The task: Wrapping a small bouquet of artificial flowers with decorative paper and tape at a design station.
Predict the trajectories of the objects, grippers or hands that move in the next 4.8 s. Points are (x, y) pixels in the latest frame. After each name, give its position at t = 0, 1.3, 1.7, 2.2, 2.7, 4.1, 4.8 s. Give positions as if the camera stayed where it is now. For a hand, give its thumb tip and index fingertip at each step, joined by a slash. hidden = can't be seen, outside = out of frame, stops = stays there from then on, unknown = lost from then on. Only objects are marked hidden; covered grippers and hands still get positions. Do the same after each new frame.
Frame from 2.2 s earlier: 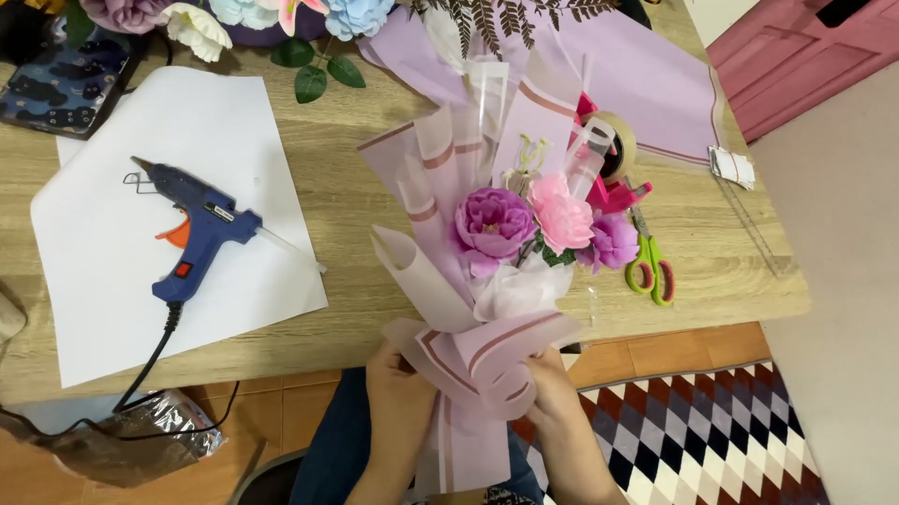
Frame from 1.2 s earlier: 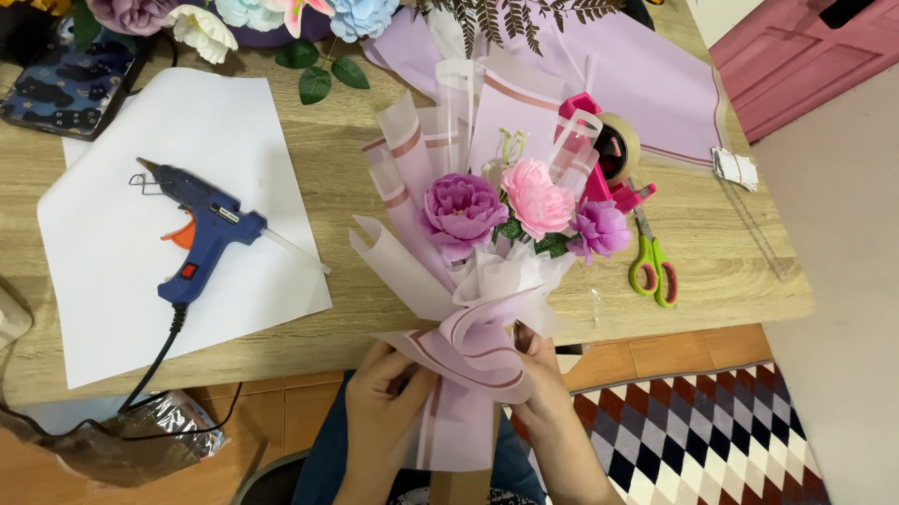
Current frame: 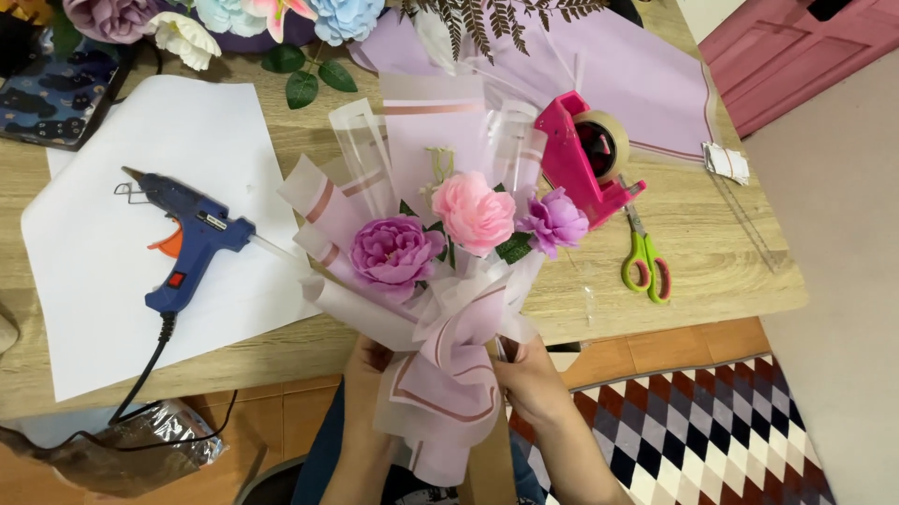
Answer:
wrapped artificial flower bouquet: (457, 274) (474, 292) (477, 286) (483, 283) (509, 286) (522, 285) (508, 278)
small lilac wrapping sheet: (447, 386) (441, 401) (447, 391) (437, 379) (433, 377) (451, 371) (431, 353)
left hand: (422, 353)/(411, 325) (400, 369)/(410, 348) (398, 379)/(390, 352) (427, 371)/(410, 359) (439, 360)/(440, 368) (504, 425)/(494, 396) (427, 418)/(422, 402)
right hand: (469, 359)/(468, 322) (480, 370)/(495, 320) (482, 368)/(496, 317) (468, 365)/(485, 326) (471, 369)/(487, 338) (477, 358)/(484, 328) (464, 358)/(467, 328)

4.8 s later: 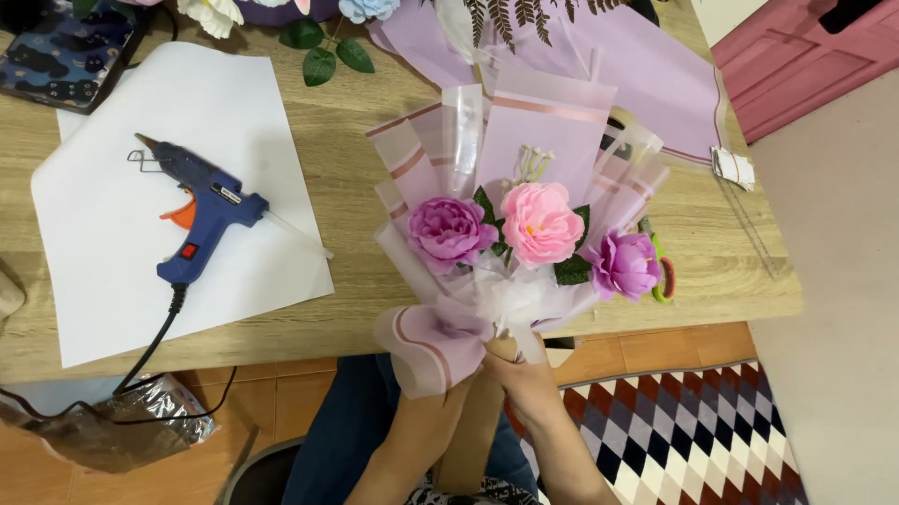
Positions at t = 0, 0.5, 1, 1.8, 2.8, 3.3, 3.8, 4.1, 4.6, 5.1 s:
wrapped artificial flower bouquet: (515, 274) (509, 251) (500, 234) (497, 209) (496, 262) (491, 266) (464, 272) (447, 276) (450, 275) (453, 249)
small lilac wrapping sheet: (433, 345) (434, 326) (475, 294) (444, 338) (431, 321) (414, 369) (378, 369) (356, 368) (365, 374) (385, 351)
left hand: (426, 409)/(421, 394) (414, 396)/(407, 383) (449, 351)/(440, 338) (455, 329)/(432, 317) (454, 353)/(430, 328) (432, 447)/(411, 430) unknown
right hand: (472, 351)/(475, 321) (526, 390)/(511, 365) (405, 336)/(410, 301) (410, 273)/(420, 263) (572, 287)/(565, 283) (491, 352)/(497, 353) (586, 386)/(556, 378) (543, 327)/(541, 325) (492, 338)/(483, 337) (460, 350)/(485, 310)

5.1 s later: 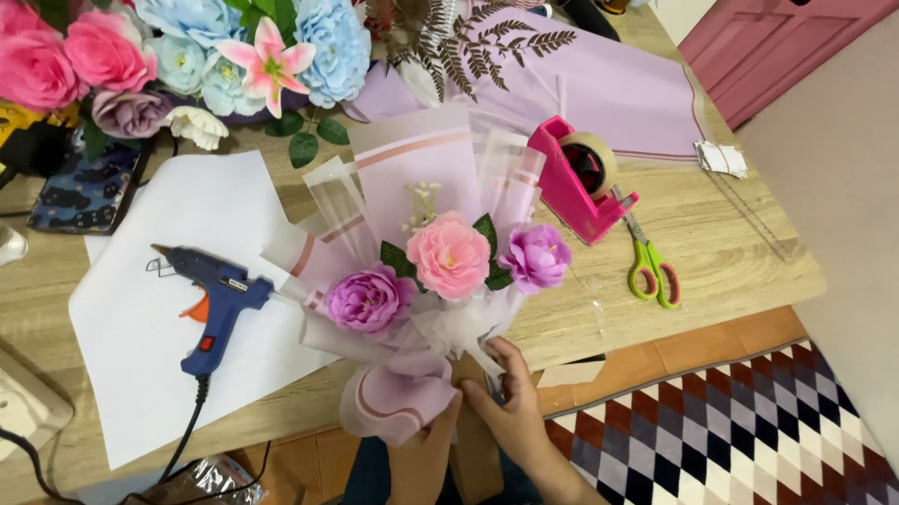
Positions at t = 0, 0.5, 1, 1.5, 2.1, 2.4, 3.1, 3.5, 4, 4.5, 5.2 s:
wrapped artificial flower bouquet: (447, 288) (468, 222) (460, 206) stops
small lilac wrapping sheet: (398, 394) (332, 345) (364, 328) (391, 319) (437, 334) (417, 350) (427, 347) (393, 383) (364, 396) (409, 409) (394, 423)
left hand: (458, 395)/(392, 362) (388, 387)/(310, 359) (411, 364)/(307, 354) (376, 391)/(317, 357) (358, 381)/(345, 363) (368, 398)/(312, 351) (344, 403)/(314, 366) (335, 403)/(316, 367) (314, 391)/(326, 383) (361, 410)/(372, 400) (327, 378)/(348, 371)
right hand: (470, 382)/(489, 339) (506, 277)/(512, 248) (515, 328)/(511, 282) (481, 341)/(479, 319) (553, 320)/(552, 298) (520, 355)/(518, 331) (448, 382)/(466, 343) (468, 385)/(454, 363) (443, 445)/(402, 403) (448, 354)/(445, 366) (442, 390)/(442, 395)

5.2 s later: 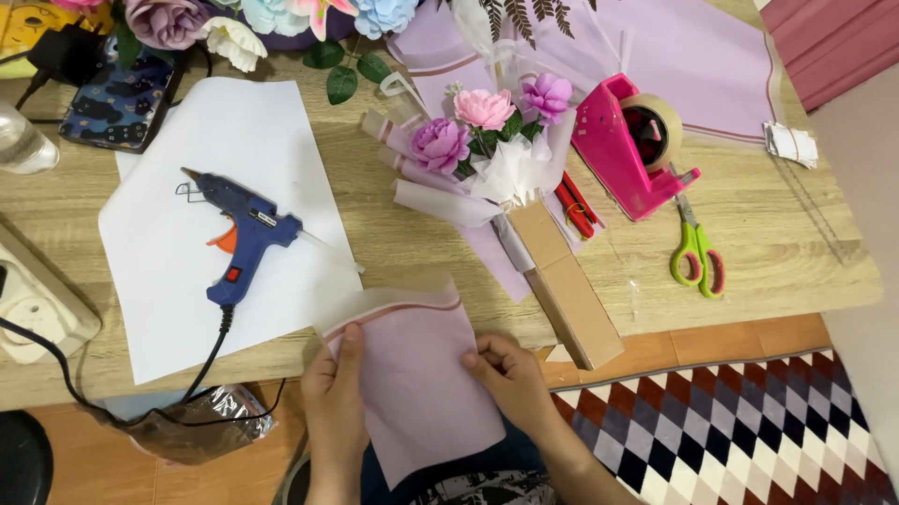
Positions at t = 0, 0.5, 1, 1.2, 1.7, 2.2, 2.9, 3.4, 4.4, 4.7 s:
small lilac wrapping sheet: (414, 382) (441, 383) (420, 369) (423, 336) (416, 307) (417, 315) (427, 310) (421, 312) (423, 331) (424, 352)
left hand: (352, 328)/(373, 324) (410, 357)/(329, 281) (391, 285)/(396, 286) (391, 290)/(380, 275) (355, 308)/(364, 317) (356, 321)/(344, 307) (437, 326)/(408, 270) (417, 338)/(380, 288) (367, 299)/(337, 259) (366, 313)/(357, 274)
right hand: (464, 354)/(463, 359) (486, 344)/(482, 350) (496, 350)/(493, 357) (508, 327)/(502, 331) (470, 341)/(475, 289) (409, 343)/(411, 273) (430, 339)/(440, 265) (446, 345)/(455, 268) (452, 345)/(454, 274) (464, 304)/(468, 264)

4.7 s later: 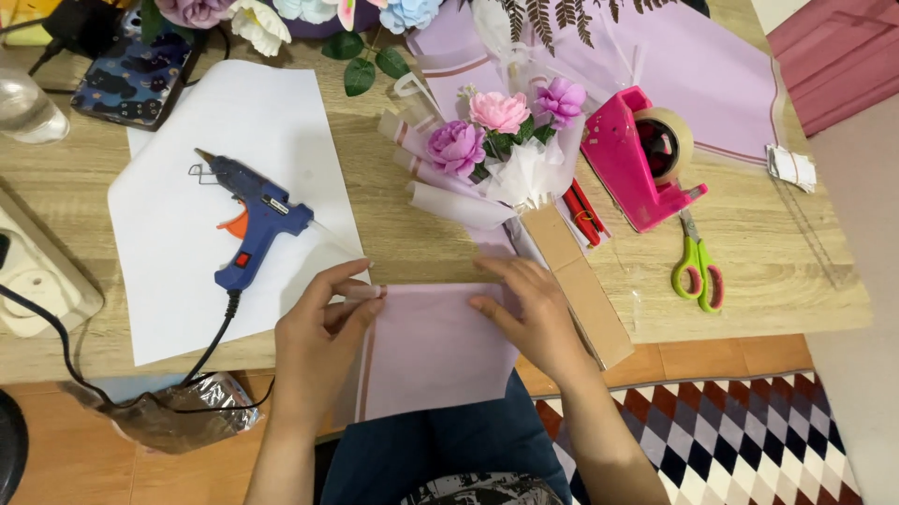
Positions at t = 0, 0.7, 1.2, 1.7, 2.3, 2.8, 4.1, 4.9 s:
small lilac wrapping sheet: (428, 348) (420, 313) (426, 340) (416, 339) (426, 351) (442, 361) (403, 306) (401, 303)
left hand: (374, 305)/(367, 266) (380, 324)/(396, 325) (406, 360)/(408, 365) (400, 341)/(398, 320) (392, 342)/(390, 324) (400, 349)/(407, 332) (388, 272)/(374, 240) (444, 282)/(442, 245)
right hand: (471, 302)/(477, 263) (487, 321)/(498, 280) (469, 364)/(476, 312) (468, 371)/(474, 320) (492, 308)/(482, 304) (492, 268)/(484, 277) (409, 330)/(421, 253) (506, 403)/(503, 349)

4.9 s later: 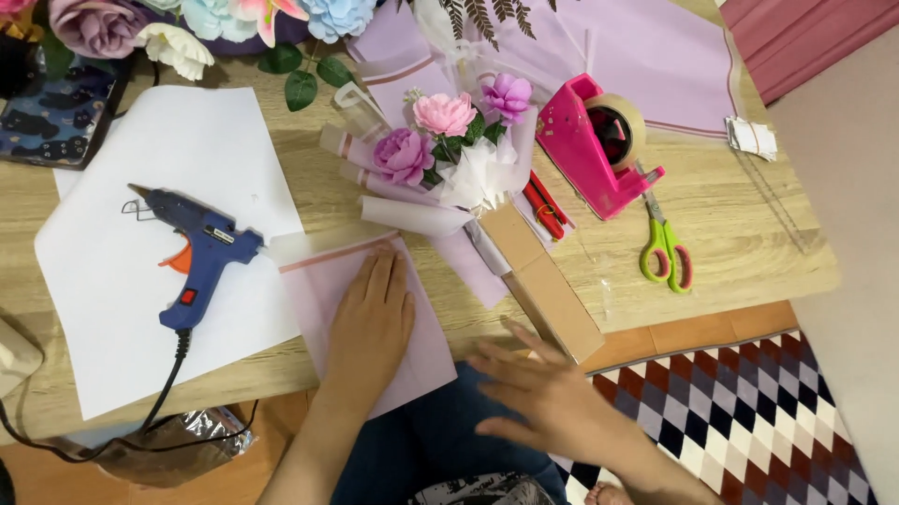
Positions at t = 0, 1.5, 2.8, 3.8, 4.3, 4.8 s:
red utility knife: (546, 206) (509, 438) (482, 429) (466, 414) (475, 414) (473, 392)
left hand: (408, 293)/(402, 255) (432, 306)/(401, 255) (433, 308)/(401, 254) (453, 329)/(401, 250) (454, 328)/(401, 249) (428, 308)/(401, 248)
right hand: (476, 412)/(470, 357) (519, 465)/(508, 410) (488, 457)/(485, 403) (469, 444)/(476, 398) (483, 446)/(484, 397) (486, 426)/(480, 370)

